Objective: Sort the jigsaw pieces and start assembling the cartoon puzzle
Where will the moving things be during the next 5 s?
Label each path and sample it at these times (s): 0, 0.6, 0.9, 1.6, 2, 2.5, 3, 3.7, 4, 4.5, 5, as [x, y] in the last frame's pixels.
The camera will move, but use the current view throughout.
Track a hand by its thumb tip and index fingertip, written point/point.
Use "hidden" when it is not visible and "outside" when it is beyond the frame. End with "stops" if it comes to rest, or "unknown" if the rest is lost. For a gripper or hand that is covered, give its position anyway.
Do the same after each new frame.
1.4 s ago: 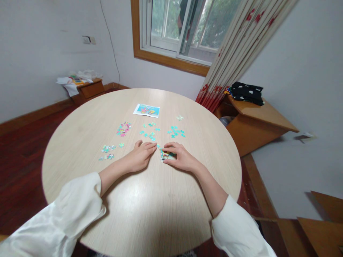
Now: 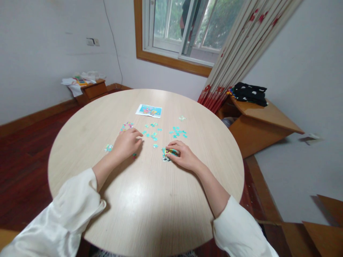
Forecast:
light green jigsaw piece: [125, 144] [125, 144] [135, 146] [143, 148] [143, 148] [142, 148] [144, 148] [146, 147] stops
left hand: [141, 139]/[142, 139] [124, 146]/[124, 145] [135, 149]/[134, 147] [136, 154]/[131, 153] [142, 153]/[138, 154] [141, 149]/[141, 149] [142, 148]/[147, 150] [144, 148]/[146, 149] [146, 148]/[147, 149] [148, 147]/[150, 148] [154, 153]/[154, 152]
right hand: [167, 154]/[164, 150] [167, 153]/[164, 150] [166, 154]/[162, 152] [166, 154]/[162, 152] [152, 158]/[145, 152] [161, 153]/[153, 148] [160, 155]/[152, 152] [157, 157]/[151, 154] [156, 159]/[150, 155] [164, 150]/[158, 151] [165, 158]/[164, 150]

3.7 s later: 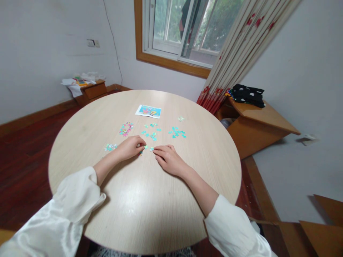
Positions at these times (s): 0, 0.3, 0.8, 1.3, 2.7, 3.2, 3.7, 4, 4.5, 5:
teal jigsaw piece: [152, 149] [151, 150] [154, 151] [155, 151] [160, 152] [159, 151] [157, 148] stops
left hand: [143, 147]/[146, 149] [145, 147]/[147, 149] [148, 147]/[150, 148] [154, 152]/[154, 151] [157, 152]/[158, 153] [157, 149]/[157, 152] [154, 146]/[155, 148] stops
right hand: [156, 157]/[150, 154] [155, 158]/[149, 155] [163, 150]/[157, 151] [165, 157]/[163, 150] [163, 159]/[161, 150] [163, 160]/[162, 149] [164, 160]/[162, 149] [163, 160]/[161, 150] [164, 157]/[162, 148] [169, 151]/[165, 148]

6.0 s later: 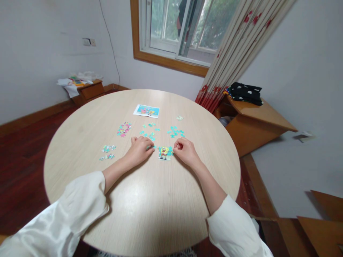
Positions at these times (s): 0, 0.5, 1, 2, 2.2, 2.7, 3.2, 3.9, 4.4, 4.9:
teal jigsaw piece: [155, 148] [155, 148] [156, 149] [154, 149] [155, 149] [161, 148] [162, 149] [160, 149] [160, 150] [158, 147]
left hand: [153, 148]/[153, 149] [152, 148]/[153, 150] [155, 150]/[154, 150] [152, 150]/[153, 151] [154, 150]/[153, 151] [160, 150]/[159, 151] [160, 152]/[160, 151] [157, 148]/[156, 150] stops
right hand: [177, 149]/[176, 150] [176, 149]/[173, 150] [175, 149]/[172, 150] [176, 148]/[172, 148] [175, 148]/[171, 148] [165, 147]/[162, 151] [164, 148]/[164, 152] [165, 147]/[164, 151] [165, 148]/[164, 152] [166, 147]/[162, 149]

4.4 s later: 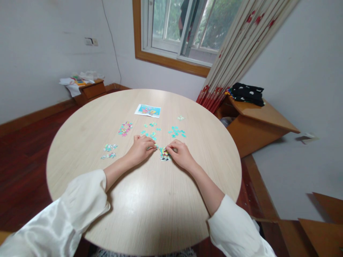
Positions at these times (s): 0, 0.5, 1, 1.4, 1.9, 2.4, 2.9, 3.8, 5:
teal jigsaw piece: [161, 150] [159, 147] [162, 150] [167, 147] [164, 149] [162, 150] [162, 151] [159, 148] [173, 145]
left hand: [157, 149]/[155, 151] [158, 148]/[156, 150] [161, 152]/[159, 152] [154, 146]/[155, 147] [155, 147]/[157, 147] [160, 151]/[159, 153] [161, 152]/[160, 154] [155, 147]/[156, 149] [168, 166]/[172, 158]
right hand: [166, 148]/[165, 152] [167, 147]/[163, 149] [164, 149]/[164, 152] [169, 145]/[169, 148] [168, 147]/[167, 151] [165, 149]/[164, 152] [164, 150]/[163, 153] [170, 144]/[167, 146] [174, 143]/[171, 142]

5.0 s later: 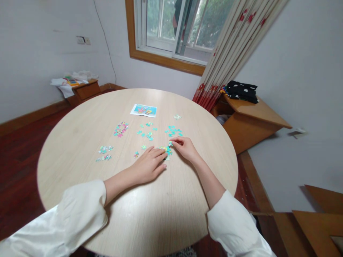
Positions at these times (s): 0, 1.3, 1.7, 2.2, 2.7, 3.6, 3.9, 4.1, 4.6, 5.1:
teal jigsaw piece: [170, 144] [158, 149] [151, 153] [148, 152] [145, 148] stops
left hand: [166, 166]/[169, 158] [142, 147]/[143, 146] [143, 147]/[145, 148] [142, 144]/[145, 145] [141, 146]/[145, 148] [143, 151]/[145, 148] [145, 149]/[146, 150] [146, 150]/[146, 150] [146, 150]/[146, 150] [144, 147]/[145, 149]
right hand: [171, 142]/[168, 142] [160, 148]/[157, 148] [153, 151]/[149, 152] [156, 150]/[151, 150] [164, 146]/[160, 145] [166, 161]/[160, 145] [166, 161]/[161, 146] [166, 162]/[161, 145] [169, 150]/[167, 135] [168, 146]/[167, 133]

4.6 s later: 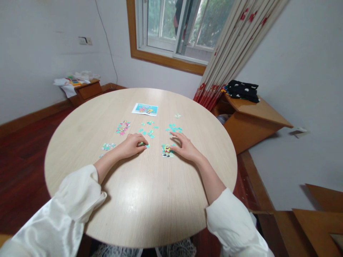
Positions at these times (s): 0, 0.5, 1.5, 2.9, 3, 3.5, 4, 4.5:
bunch of pale multicolored jigsaw pieces: [108, 148] [108, 148] [108, 148] [111, 153] hidden hidden hidden [151, 151]
left hand: [147, 147]/[147, 147] [145, 144]/[147, 146] [133, 128]/[136, 129] [115, 158]/[114, 144] [119, 156]/[117, 143] [138, 154]/[134, 142] [148, 152]/[145, 141] [150, 138]/[147, 131]
right hand: [170, 147]/[168, 133] [169, 143]/[168, 131] [155, 153]/[160, 140] [153, 152]/[158, 138] [148, 156]/[151, 141] [145, 158]/[146, 146] [156, 151]/[152, 138] [168, 146]/[159, 142]

